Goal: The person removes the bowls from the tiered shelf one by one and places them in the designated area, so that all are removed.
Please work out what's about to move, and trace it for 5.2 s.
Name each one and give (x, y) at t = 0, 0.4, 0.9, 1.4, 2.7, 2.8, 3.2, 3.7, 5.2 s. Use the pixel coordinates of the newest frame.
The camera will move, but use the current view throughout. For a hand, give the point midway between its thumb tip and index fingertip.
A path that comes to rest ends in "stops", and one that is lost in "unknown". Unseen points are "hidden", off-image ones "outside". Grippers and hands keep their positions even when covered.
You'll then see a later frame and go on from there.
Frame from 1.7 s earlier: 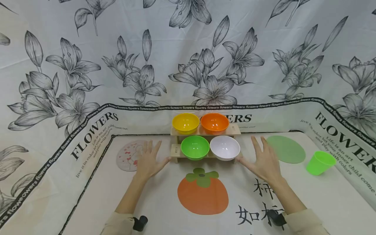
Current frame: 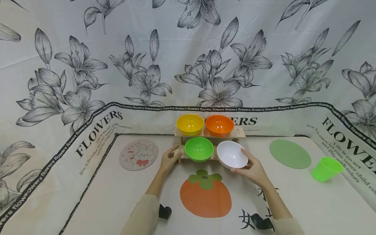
white bowl: (233, 155) (231, 169) (214, 181) (199, 181) (184, 184) stops
right hand: (243, 158) (240, 172) (225, 183) (210, 182) (197, 184) (198, 183) (215, 167) (219, 149) (211, 153)

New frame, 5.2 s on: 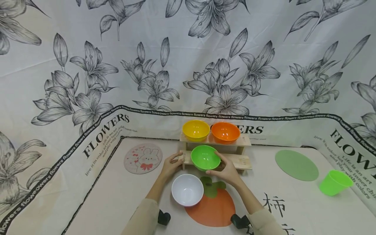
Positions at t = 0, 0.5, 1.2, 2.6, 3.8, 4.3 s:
green bowl: (206, 159) (212, 163) (219, 174) (220, 191) stops
right hand: (216, 160) (222, 166) (231, 175) (233, 192) (238, 183) (248, 151)

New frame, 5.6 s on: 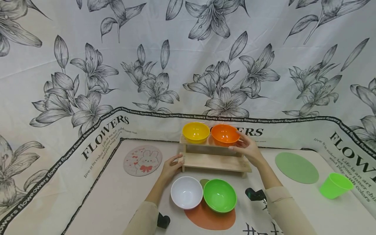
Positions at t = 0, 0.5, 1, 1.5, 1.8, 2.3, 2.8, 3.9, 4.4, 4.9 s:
orange bowl: (225, 135) (226, 135) (230, 137) (233, 140) (236, 143) (238, 152) (242, 163) (253, 181) (255, 188) (255, 194)
right hand: (239, 138) (237, 138) (241, 139) (245, 141) (247, 146) (250, 155) (253, 165) (264, 182) (267, 189) (267, 195)

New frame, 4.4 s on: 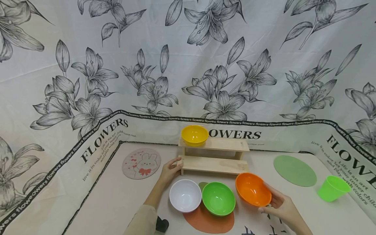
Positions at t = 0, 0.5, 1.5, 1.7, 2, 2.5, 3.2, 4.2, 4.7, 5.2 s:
orange bowl: (253, 190) (254, 196) (252, 202) (252, 203) (248, 203) stops
right hand: (265, 191) (265, 198) (265, 201) (265, 201) (266, 198) (266, 174) (243, 145) (219, 133) (212, 135) (206, 138)

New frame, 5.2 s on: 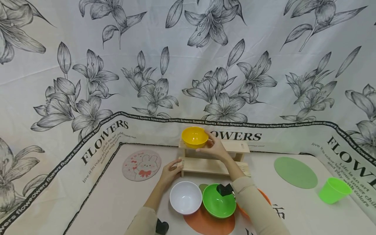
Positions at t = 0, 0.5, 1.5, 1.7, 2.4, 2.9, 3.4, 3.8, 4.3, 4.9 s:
yellow bowl: (195, 138) (197, 137) (203, 139) (206, 140) (222, 144) (231, 149) (241, 154) (249, 161) (261, 170) (272, 183)
right hand: (207, 139) (208, 139) (214, 140) (218, 141) (232, 145) (242, 150) (252, 155) (260, 163) (272, 172) (285, 184)

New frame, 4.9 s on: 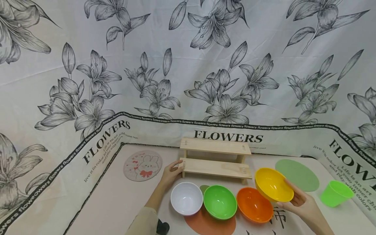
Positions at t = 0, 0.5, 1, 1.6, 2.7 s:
yellow bowl: (274, 185) (286, 196) (291, 202) (290, 205) hidden
right hand: (287, 187) (299, 198) (303, 205) (301, 209) unknown

